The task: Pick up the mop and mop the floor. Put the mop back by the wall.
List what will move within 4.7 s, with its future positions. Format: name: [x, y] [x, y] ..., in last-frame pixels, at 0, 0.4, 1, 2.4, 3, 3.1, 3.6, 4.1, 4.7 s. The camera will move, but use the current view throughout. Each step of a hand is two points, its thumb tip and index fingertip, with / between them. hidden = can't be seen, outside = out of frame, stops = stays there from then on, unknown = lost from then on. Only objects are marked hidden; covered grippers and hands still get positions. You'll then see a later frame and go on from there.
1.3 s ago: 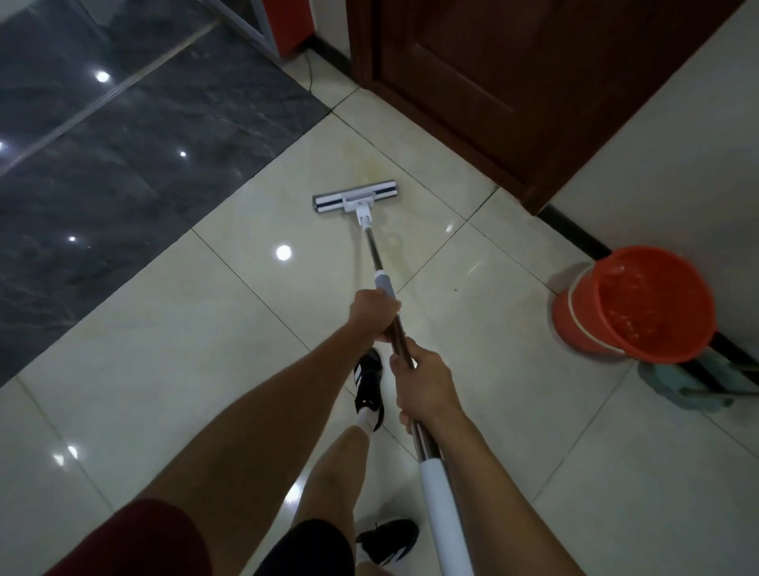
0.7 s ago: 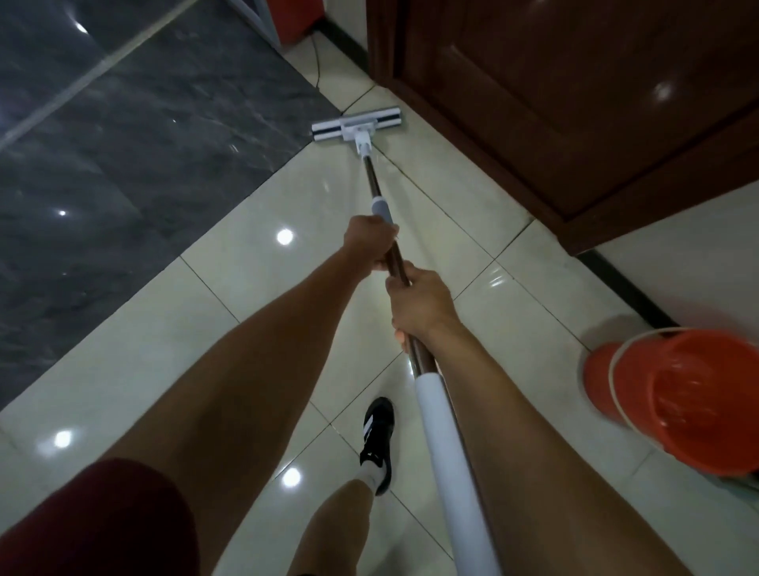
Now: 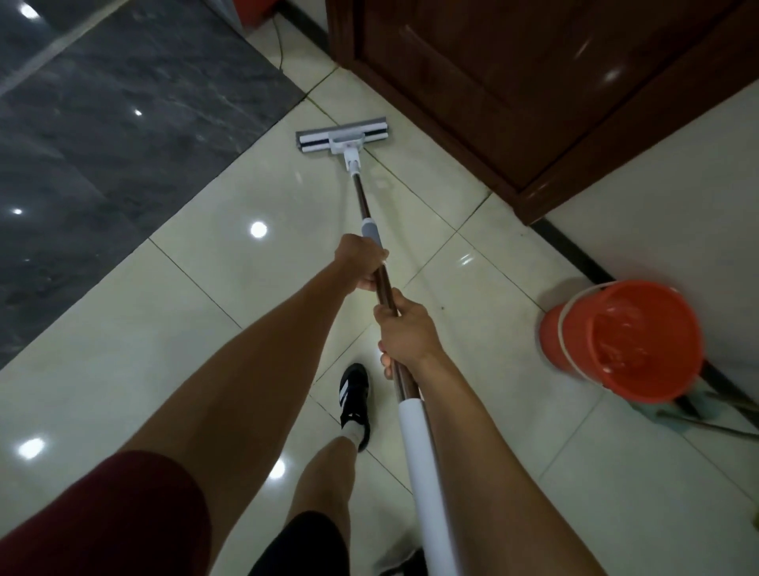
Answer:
white sponge mop with metal pole: [372, 238] [429, 419] outside outside outside outside outside outside outside
left hand: [388, 255]/[378, 264] [439, 424]/[430, 432] outside outside outside outside outside outside outside
right hand: [381, 304]/[377, 297] [440, 517]/[430, 502] outside outside outside outside outside outside outside

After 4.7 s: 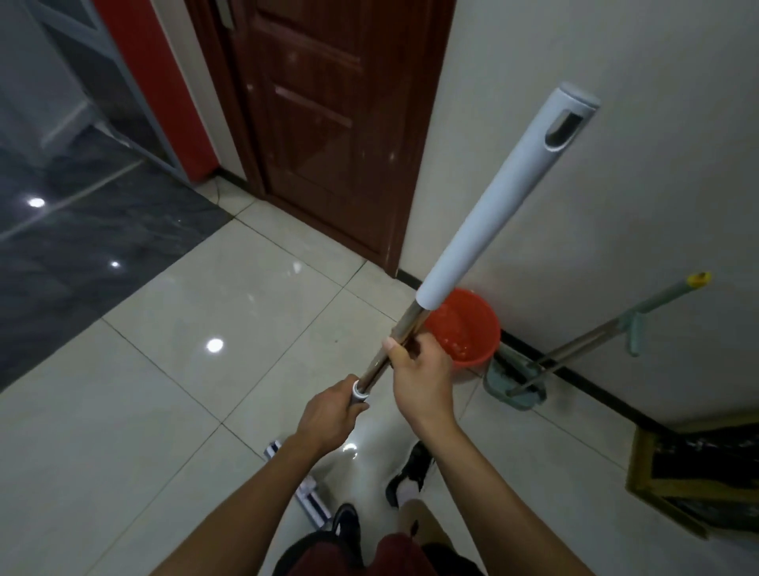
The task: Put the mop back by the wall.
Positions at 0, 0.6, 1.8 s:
white sponge mop with metal pole: [361, 390] [421, 236] [449, 136]
left hand: [366, 403]/[360, 396] [413, 257]/[406, 251] [446, 163]/[443, 159]
right hand: [389, 339]/[389, 339] [453, 174]/[457, 173] [465, 77]/[466, 79]

